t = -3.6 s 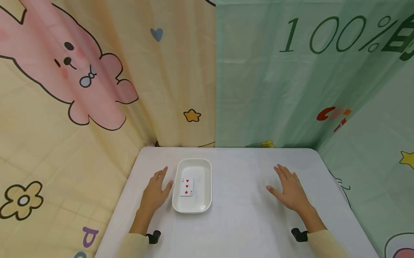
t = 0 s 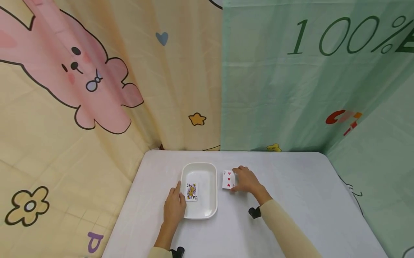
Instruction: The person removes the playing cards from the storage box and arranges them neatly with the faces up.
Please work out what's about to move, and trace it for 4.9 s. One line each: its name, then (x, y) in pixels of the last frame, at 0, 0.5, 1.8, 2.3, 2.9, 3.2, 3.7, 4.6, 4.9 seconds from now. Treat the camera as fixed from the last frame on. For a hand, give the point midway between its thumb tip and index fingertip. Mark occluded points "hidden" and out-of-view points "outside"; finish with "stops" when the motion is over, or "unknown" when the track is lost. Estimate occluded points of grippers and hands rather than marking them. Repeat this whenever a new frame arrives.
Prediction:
queen of clubs card: (191, 191) (191, 191) (191, 191) (191, 191) (191, 191) (191, 191) (192, 191) (198, 180) (219, 170)
right hand: (230, 182) (232, 184) (232, 181) (217, 177) (198, 184) (192, 187) (192, 193) (198, 182) (219, 172)

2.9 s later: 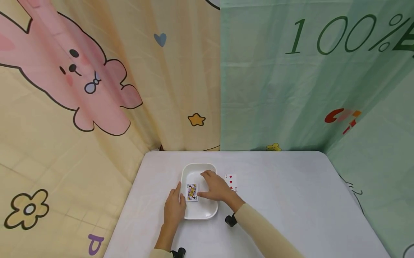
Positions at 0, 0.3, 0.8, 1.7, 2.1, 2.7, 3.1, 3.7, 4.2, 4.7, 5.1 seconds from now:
queen of clubs card: (191, 192) (191, 192) (192, 192) (198, 180) (219, 170) (245, 180) stops
right hand: (197, 185) (192, 187) (192, 194) (198, 182) (219, 172) (246, 180) (246, 184) (245, 184) (245, 184) (243, 178) (232, 172)

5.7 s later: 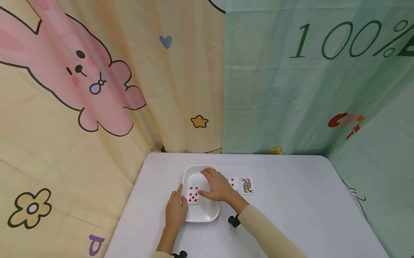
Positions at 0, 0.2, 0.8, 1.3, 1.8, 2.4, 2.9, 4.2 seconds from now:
seven of hearts card: (193, 195) (193, 195) (193, 195) (194, 195) (195, 190) (223, 178) (257, 180) (261, 185)
right hand: (198, 182) (194, 187) (193, 197) (194, 196) (195, 192) (223, 180) (258, 182) (263, 187)

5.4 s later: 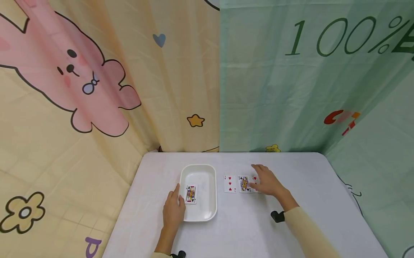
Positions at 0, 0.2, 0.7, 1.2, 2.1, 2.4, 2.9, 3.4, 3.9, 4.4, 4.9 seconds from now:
king of spades card: (190, 194) (190, 194) (190, 194) (190, 194) (190, 194) (190, 194) (190, 193) (195, 186) (225, 175) (259, 176) (274, 181)
right hand: (249, 175) (237, 174) (213, 176) (197, 186) (193, 196) (192, 197) (192, 195) (197, 187) (228, 177) (263, 179) (278, 184)

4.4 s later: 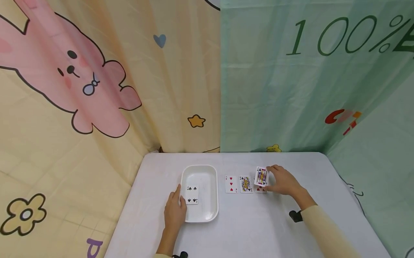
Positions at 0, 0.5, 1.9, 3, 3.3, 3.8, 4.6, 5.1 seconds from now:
king of spades card: (261, 176) (276, 182) stops
right hand: (265, 179) (279, 184) (276, 182) (212, 178) (203, 182) (194, 188) (192, 196) (192, 196)

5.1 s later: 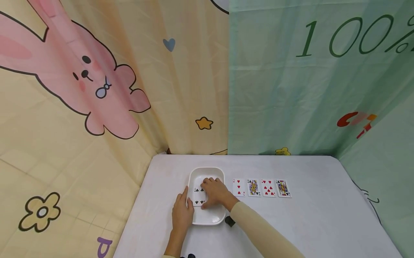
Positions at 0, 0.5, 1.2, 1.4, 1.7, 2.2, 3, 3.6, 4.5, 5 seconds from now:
four of clubs card: (199, 196) (201, 193) (227, 185) (233, 189) (238, 198) (242, 210) (241, 210) (240, 210) (240, 214) (240, 214)
right hand: (199, 198) (202, 195) (228, 186) (234, 191) (239, 200) (242, 212) (240, 212) (241, 212) (239, 197) (212, 185)

